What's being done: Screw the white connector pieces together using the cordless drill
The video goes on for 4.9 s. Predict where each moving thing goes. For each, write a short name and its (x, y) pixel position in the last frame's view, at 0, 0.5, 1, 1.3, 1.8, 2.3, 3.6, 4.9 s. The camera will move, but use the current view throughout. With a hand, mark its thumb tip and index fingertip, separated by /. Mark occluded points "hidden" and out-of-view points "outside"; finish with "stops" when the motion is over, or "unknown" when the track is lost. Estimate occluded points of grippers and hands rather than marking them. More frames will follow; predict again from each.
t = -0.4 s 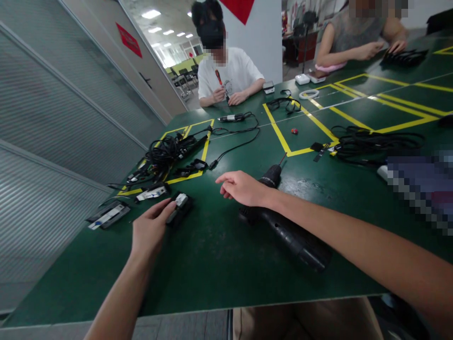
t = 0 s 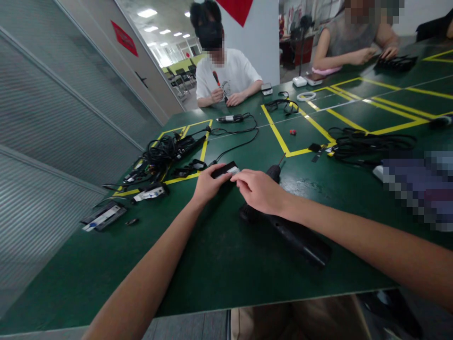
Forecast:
black cordless drill: (275, 217) (264, 198) (266, 199) (272, 197) (274, 196) (273, 196) (273, 196) (297, 172)
white and black connector assembly: (226, 173) (249, 156) (249, 156) (250, 155) (250, 156) (250, 157) (250, 156) (248, 153)
left hand: (230, 174)/(226, 166) (253, 158)/(250, 148) (252, 160)/(251, 148) (251, 159)/(251, 154) (251, 160)/(254, 155) (253, 163)/(254, 155) (251, 161)/(254, 154) (252, 156)/(251, 152)
right hand: (239, 183)/(229, 184) (261, 223)/(263, 184) (277, 218)/(266, 184) (284, 212)/(274, 181) (285, 210)/(276, 179) (286, 209)/(275, 179) (287, 209)/(276, 178) (281, 186)/(279, 184)

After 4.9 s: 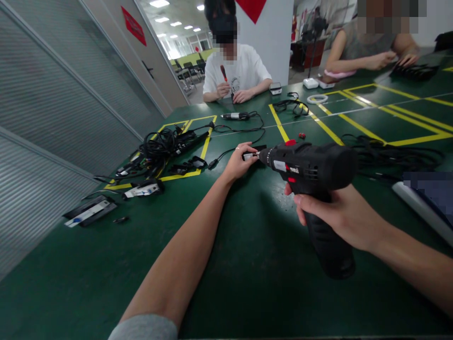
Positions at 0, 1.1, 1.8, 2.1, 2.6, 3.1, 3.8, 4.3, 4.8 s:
right hand: (294, 199)/(291, 196) (289, 200)/(294, 206) (291, 201)/(293, 199) (291, 200)/(290, 198) (287, 197)/(291, 200) (284, 194)/(292, 204) (284, 194)/(296, 205) (287, 194)/(295, 207) (284, 193)/(292, 203)

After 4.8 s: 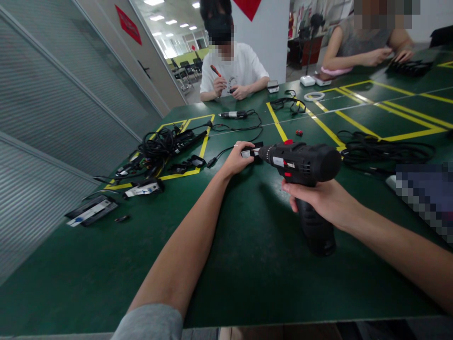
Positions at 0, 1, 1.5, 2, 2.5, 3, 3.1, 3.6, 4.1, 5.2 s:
right hand: (281, 188)/(288, 197) (278, 189)/(282, 195) (280, 187)/(292, 204) (281, 189)/(281, 189) (277, 191)/(281, 189) (277, 191)/(279, 187) (279, 190)/(282, 195) (282, 187)/(282, 189) stops

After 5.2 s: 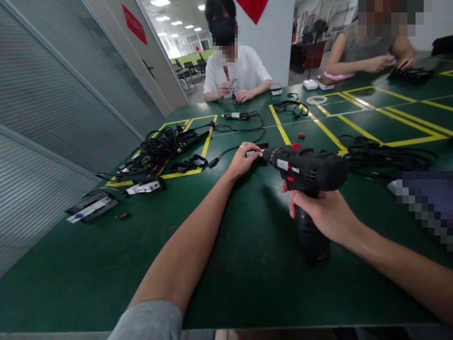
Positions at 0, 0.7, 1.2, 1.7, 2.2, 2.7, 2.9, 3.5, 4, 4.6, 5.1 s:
black cordless drill: (309, 182) (305, 182) (296, 188) (300, 183) (301, 183) (294, 185) (296, 185) (298, 185) stops
right hand: (288, 194)/(288, 191) (285, 191)/(285, 195) (277, 197)/(277, 196) (278, 198)/(283, 206) (278, 196)/(285, 204) (274, 205)/(278, 201) (276, 205)/(277, 191) (277, 203)/(281, 197) (279, 199)/(282, 197) stops

